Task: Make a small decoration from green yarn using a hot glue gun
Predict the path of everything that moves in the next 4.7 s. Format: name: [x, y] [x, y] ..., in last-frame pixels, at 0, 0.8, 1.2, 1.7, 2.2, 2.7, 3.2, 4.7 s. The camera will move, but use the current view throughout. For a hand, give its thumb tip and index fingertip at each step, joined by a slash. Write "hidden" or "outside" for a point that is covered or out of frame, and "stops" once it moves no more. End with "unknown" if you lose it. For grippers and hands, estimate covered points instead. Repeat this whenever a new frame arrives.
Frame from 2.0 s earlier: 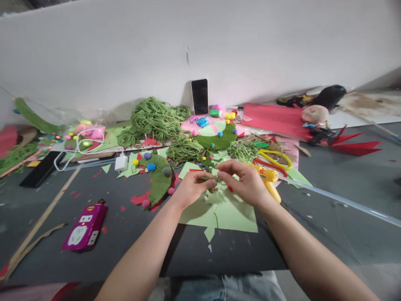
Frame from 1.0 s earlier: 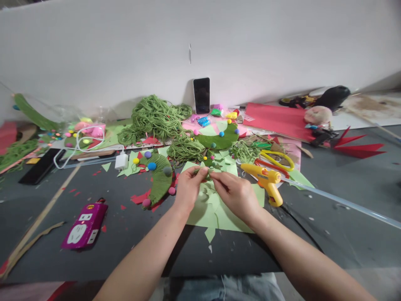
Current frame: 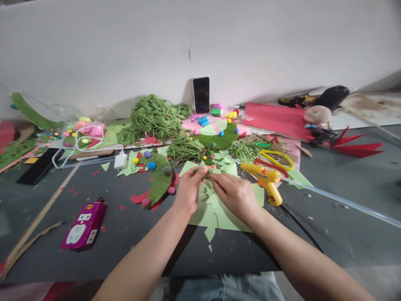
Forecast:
left hand: [208, 167]/[211, 169] [209, 170]/[210, 172] [208, 169]/[209, 171] [209, 169]/[211, 170] [213, 171]/[212, 174] [213, 171]/[212, 172] [214, 174]/[212, 175] [210, 169]/[209, 169]
right hand: [215, 179]/[211, 181] [209, 177]/[208, 175] [210, 177]/[211, 180] [210, 176]/[215, 181] [212, 177]/[217, 181] [216, 176]/[214, 174] [219, 176]/[219, 179] [212, 178]/[212, 182]

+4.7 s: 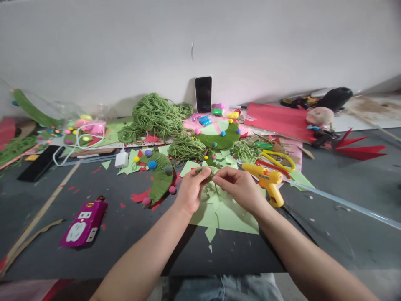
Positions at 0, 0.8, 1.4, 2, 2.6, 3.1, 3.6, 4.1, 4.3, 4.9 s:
left hand: [211, 169]/[210, 169] [211, 168]/[211, 175] [218, 175]/[216, 179] [219, 180]/[214, 182] [218, 174]/[214, 175] [218, 182]/[214, 182] [220, 182]/[215, 186] [220, 182]/[217, 188] stops
right hand: [213, 178]/[214, 182] [214, 181]/[217, 183] [212, 184]/[219, 189] [214, 185]/[218, 190] [220, 176]/[219, 179] [218, 179]/[216, 184] [220, 175]/[218, 178] [217, 179]/[211, 181] [217, 185]/[216, 187] [217, 184]/[218, 186]

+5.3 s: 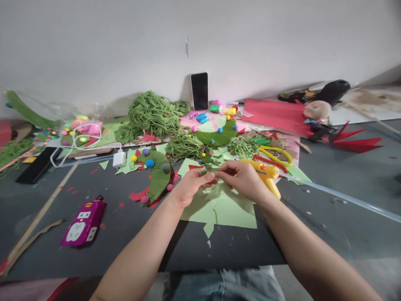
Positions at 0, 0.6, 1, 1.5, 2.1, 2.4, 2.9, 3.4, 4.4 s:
small green paper piece wrapped with green yarn: [211, 171] [211, 168] [211, 169] [212, 169] [213, 164] [213, 162] [210, 164] [209, 165] [208, 171]
left hand: [217, 174]/[219, 176] [214, 171]/[212, 174] [214, 172]/[211, 175] [216, 173]/[213, 170] [208, 164]/[209, 167] [206, 164]/[206, 161] [207, 166]/[207, 168] [208, 168]/[207, 167] [213, 174]/[211, 177]
right hand: [217, 173]/[220, 179] [214, 168]/[220, 173] [214, 170]/[217, 175] [215, 169]/[219, 175] [215, 166]/[221, 172] [216, 164]/[223, 172] [212, 166]/[218, 172] stops

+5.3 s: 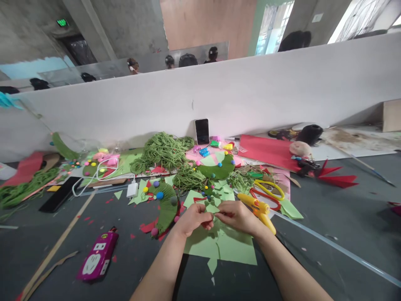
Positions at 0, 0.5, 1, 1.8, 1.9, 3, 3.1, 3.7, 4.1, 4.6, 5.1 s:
small green paper piece wrapped with green yarn: [212, 210] [211, 210] [212, 206] [214, 209] [213, 207] [212, 203] [211, 204] [212, 202] [212, 203] [210, 199] [209, 199]
left hand: [214, 216]/[211, 220] [214, 215]/[213, 219] [218, 211]/[217, 212] [213, 206]/[211, 210] [211, 203]/[211, 207] [218, 207]/[214, 208] [217, 206]/[215, 209] [217, 207]/[215, 210] [217, 206]/[215, 207] [213, 195]/[212, 199] [209, 198]/[208, 199]
right hand: [216, 213]/[225, 222] [215, 212]/[220, 220] [216, 207]/[218, 211] [218, 211]/[222, 215] [218, 211]/[223, 214] [214, 205]/[215, 210] [213, 204]/[213, 209] [214, 199]/[206, 194] [214, 196]/[206, 192] [212, 196]/[214, 201] [211, 198]/[214, 202]

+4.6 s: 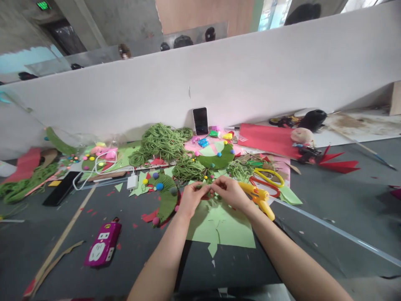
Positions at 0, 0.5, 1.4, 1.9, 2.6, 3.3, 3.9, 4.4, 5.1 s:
left hand: [212, 185]/[211, 189] [208, 188]/[208, 189] [209, 186]/[207, 187] [207, 187]/[208, 185] [208, 187]/[209, 186] [207, 187]/[208, 185] [211, 196]/[212, 197] [211, 193]/[211, 196] [209, 187]/[208, 187]
right hand: [211, 186]/[213, 191] [210, 187]/[213, 191] [211, 185]/[214, 190] [210, 186]/[213, 190] [211, 186]/[213, 190] [211, 186]/[212, 189] [214, 188]/[209, 192] [213, 183]/[209, 182] [212, 187]/[210, 189]

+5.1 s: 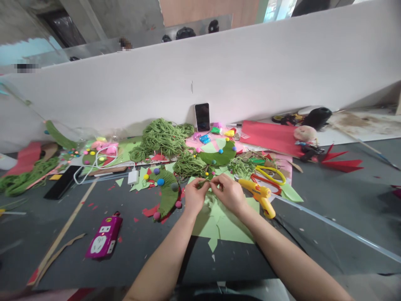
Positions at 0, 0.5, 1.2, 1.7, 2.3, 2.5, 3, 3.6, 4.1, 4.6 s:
left hand: [210, 183]/[209, 183] [208, 180]/[205, 182] [205, 177]/[203, 180] [205, 177]/[204, 179] [208, 181]/[208, 185] [207, 179]/[208, 184] [210, 181]/[210, 185] [211, 180]/[210, 182] [212, 182]/[211, 184] [214, 200]/[210, 202]
right hand: [213, 183]/[211, 185] [212, 183]/[206, 183] [209, 186]/[202, 183] [211, 183]/[209, 185] [211, 186]/[211, 189] [211, 185]/[211, 186] [211, 185]/[213, 189] [212, 184]/[213, 187] [214, 182]/[214, 182] [212, 196]/[213, 198]

